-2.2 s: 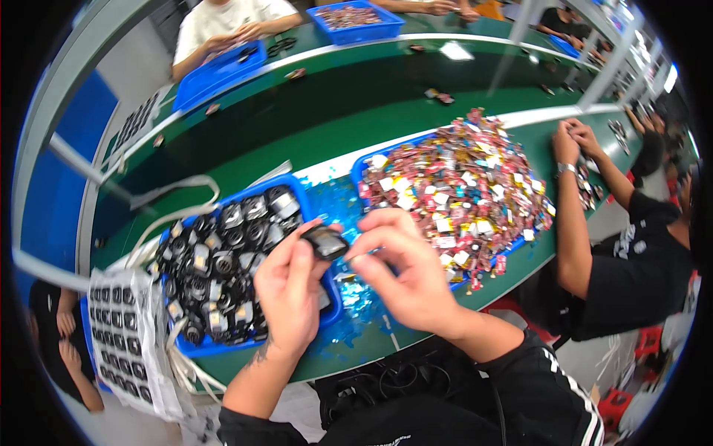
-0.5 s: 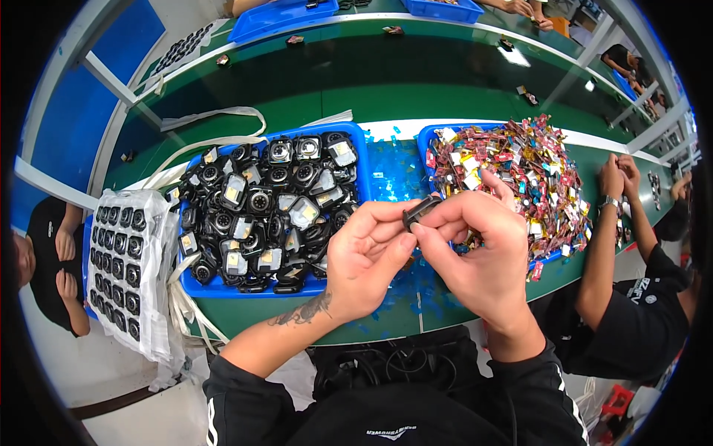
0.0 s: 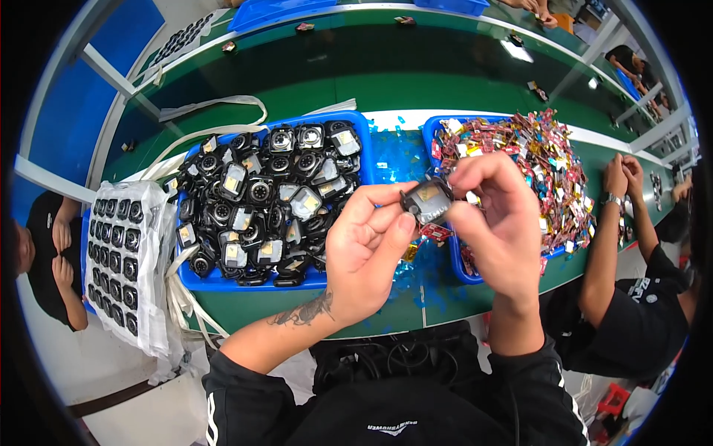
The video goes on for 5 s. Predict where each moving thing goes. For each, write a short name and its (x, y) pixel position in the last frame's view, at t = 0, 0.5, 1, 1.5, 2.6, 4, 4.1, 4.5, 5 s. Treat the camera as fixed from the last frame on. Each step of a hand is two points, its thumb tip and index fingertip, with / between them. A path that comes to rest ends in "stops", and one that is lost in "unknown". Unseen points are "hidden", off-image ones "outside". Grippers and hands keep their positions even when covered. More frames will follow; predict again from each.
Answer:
black smartwatch case: (428, 200) (431, 202) (421, 240) (420, 230) (433, 81) (479, 71) stops
red circuit board with battery: (432, 233) (433, 234) (422, 261) (415, 249) (432, 75) (471, 63) stops
black smartwatch case: hidden hidden hidden hidden hidden (355, 218) (336, 212) (356, 228) (376, 208)
red circuit board with battery: hidden hidden hidden hidden hidden hidden hidden (516, 128) (447, 240)
left hand: (410, 222)/(413, 186) (411, 239)/(442, 209) (413, 268)/(426, 244) (414, 260)/(420, 218) (424, 288)/(428, 275) (353, 210)/(375, 205) (344, 207)/(358, 203) (363, 217)/(369, 209) (412, 253)/(419, 222)
right hand: (439, 211)/(461, 184) (450, 237)/(450, 220) (446, 256)/(450, 240) (434, 251)/(463, 222) (436, 76)/(441, 47) (406, 252)/(404, 242) (478, 151)/(479, 135) (526, 135)/(530, 129) (449, 243)/(455, 227)

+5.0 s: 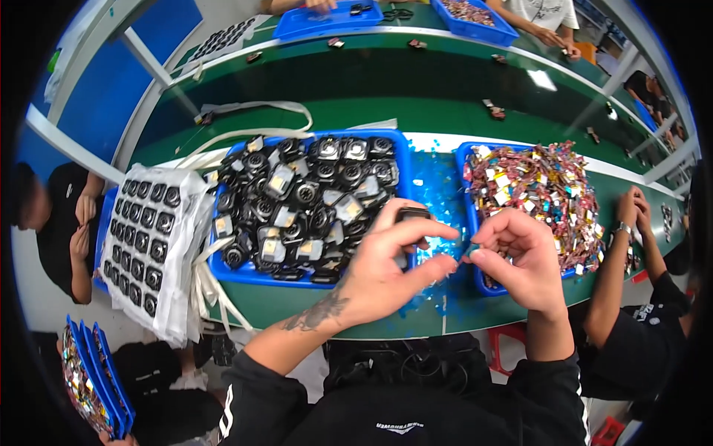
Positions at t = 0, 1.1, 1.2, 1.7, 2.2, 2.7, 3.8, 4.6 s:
black smartwatch case: (412, 220) (394, 222) (392, 222) (455, 216) (430, 217) stops
red circuit board with battery: (471, 252) (429, 232) (426, 231) (428, 229) (429, 228) hidden (441, 253) (426, 243)
left hand: (441, 262)/(448, 235) (419, 246)/(422, 240) (416, 248)/(419, 242) (443, 221)/(434, 174) (422, 243)/(430, 204) (422, 248)/(427, 209) (415, 253)/(437, 236) (424, 255)/(435, 220)
right hand: (473, 255)/(479, 241) (466, 241)/(459, 220) (460, 240)/(455, 217) (501, 234)/(499, 222) (444, 235)/(447, 225) (436, 235)/(437, 229) (450, 261)/(454, 250) (442, 245)/(458, 226)

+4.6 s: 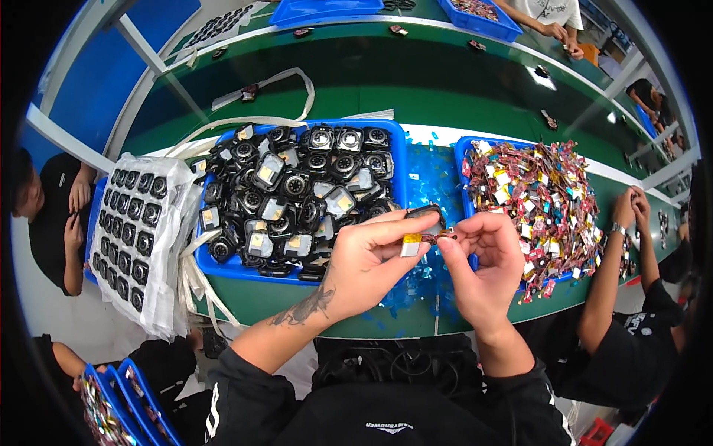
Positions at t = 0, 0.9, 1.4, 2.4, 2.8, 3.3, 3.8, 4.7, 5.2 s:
black smartwatch case: (424, 217) (427, 219) (422, 211) (508, 141) (532, 119) stops
red circuit board with battery: (423, 241) (417, 243) (412, 227) (503, 142) (527, 117) stops
green tea bottle: hidden hidden hidden hidden hidden hidden hidden (445, 309) (433, 390)
white bottle cap: hidden hidden hidden hidden hidden hidden hidden (445, 311) (495, 439)
left hand: (420, 252)/(433, 215) (425, 251)/(432, 212) (419, 233)/(420, 185) (439, 266)/(461, 255) (438, 294)/(465, 284) (441, 300)/(473, 299) (445, 297)/(479, 292) (437, 388)/(462, 244) (435, 380)/(415, 359)
right hand: (439, 242)/(457, 223) (438, 241)/(457, 217) (429, 228)/(435, 195) (371, 105)/(365, 98) (355, 159)/(361, 138) (348, 128)/(358, 110) unknown

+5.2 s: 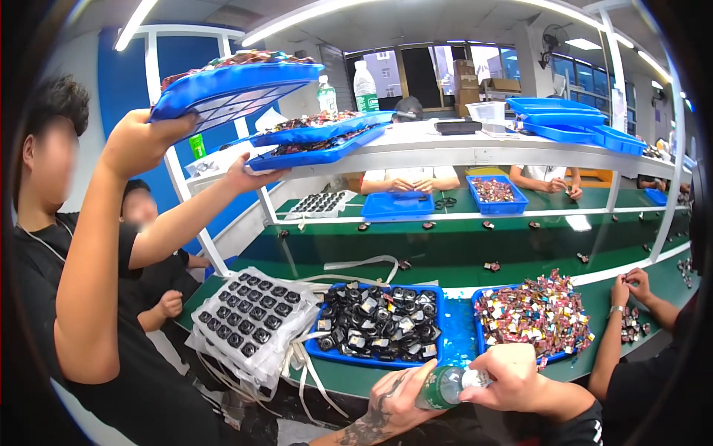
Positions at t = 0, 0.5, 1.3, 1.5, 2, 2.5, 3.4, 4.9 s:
green tea bottle: (448, 387) (447, 410) (418, 384) (418, 385) (404, 301) (429, 277) (448, 399) (445, 325)
white bottle cap: (477, 382) (474, 399) (529, 382) hidden hidden hidden (471, 383) (478, 316)
left hand: (451, 395)/(436, 358) (441, 436)/(443, 392) (426, 410)/(417, 358) (423, 382)/(417, 354) (461, 329)/(462, 387) (464, 307)/(473, 306) (444, 425)/(453, 380) (449, 354)/(439, 311)
right hand: (452, 395)/(474, 369) (462, 412)/(471, 391) (520, 387)/(510, 369) (465, 400)/(465, 386) (451, 409)/(451, 398) (447, 415)/(448, 398) (484, 402)/(476, 395) (472, 319)/(471, 298)

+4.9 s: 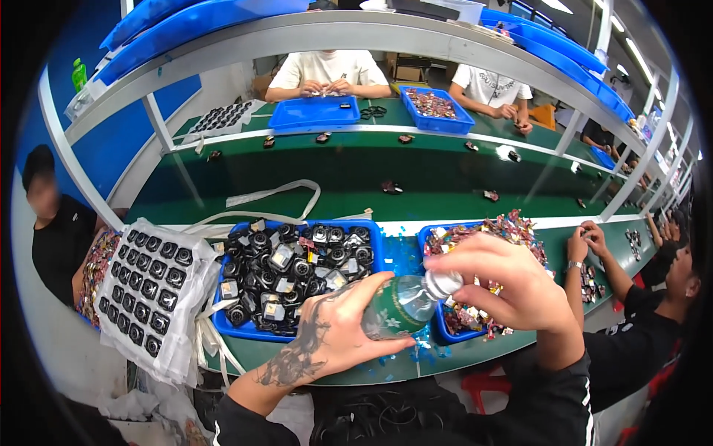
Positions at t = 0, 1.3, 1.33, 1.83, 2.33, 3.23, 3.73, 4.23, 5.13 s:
green tea bottle: (403, 304) outside outside outside outside outside outside hidden hidden
white bottle cap: (443, 281) outside outside hidden hidden hidden hidden hidden hidden
red circuit board with battery: hidden hidden hidden hidden hidden (338, 266) (391, 270) (393, 288) (419, 306)
left hand: (409, 340)/(388, 276) (311, 241)/(300, 223) (307, 241)/(298, 224) (318, 252)/(319, 247) (326, 255)/(314, 253) (335, 248)/(322, 243) (398, 281)/(396, 267) (389, 285)/(390, 279) (345, 243)/(345, 233)
right hand: (450, 303)/(447, 268) (388, 11)/outside outside outside outside (383, 267)/(381, 233) (411, 264)/(408, 257) (415, 300)/(419, 292) (424, 304)/(421, 297)

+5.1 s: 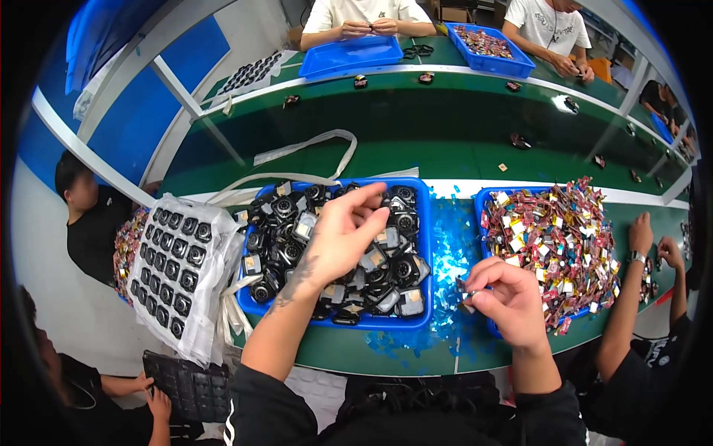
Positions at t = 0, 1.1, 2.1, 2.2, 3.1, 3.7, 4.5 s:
red circuit board with battery: (468, 297) hidden (448, 297) (449, 297) (469, 288) (452, 288) (451, 286)
black smartwatch case: hidden (391, 280) (451, 272) (452, 273) (451, 279) (442, 259) (448, 284)
left hand: (384, 209)/(385, 194) (394, 272)/(389, 249) (439, 295)/(442, 261) (439, 296)/(443, 262) (437, 294)/(442, 262) (429, 283)/(445, 260) (447, 302)/(450, 291)
right hand: (474, 294)/(472, 285) (412, 313)/(408, 302) (458, 285)/(459, 280) (459, 285)/(460, 280) (458, 284)/(478, 277) (462, 295)/(464, 286) (461, 299)/(470, 284)

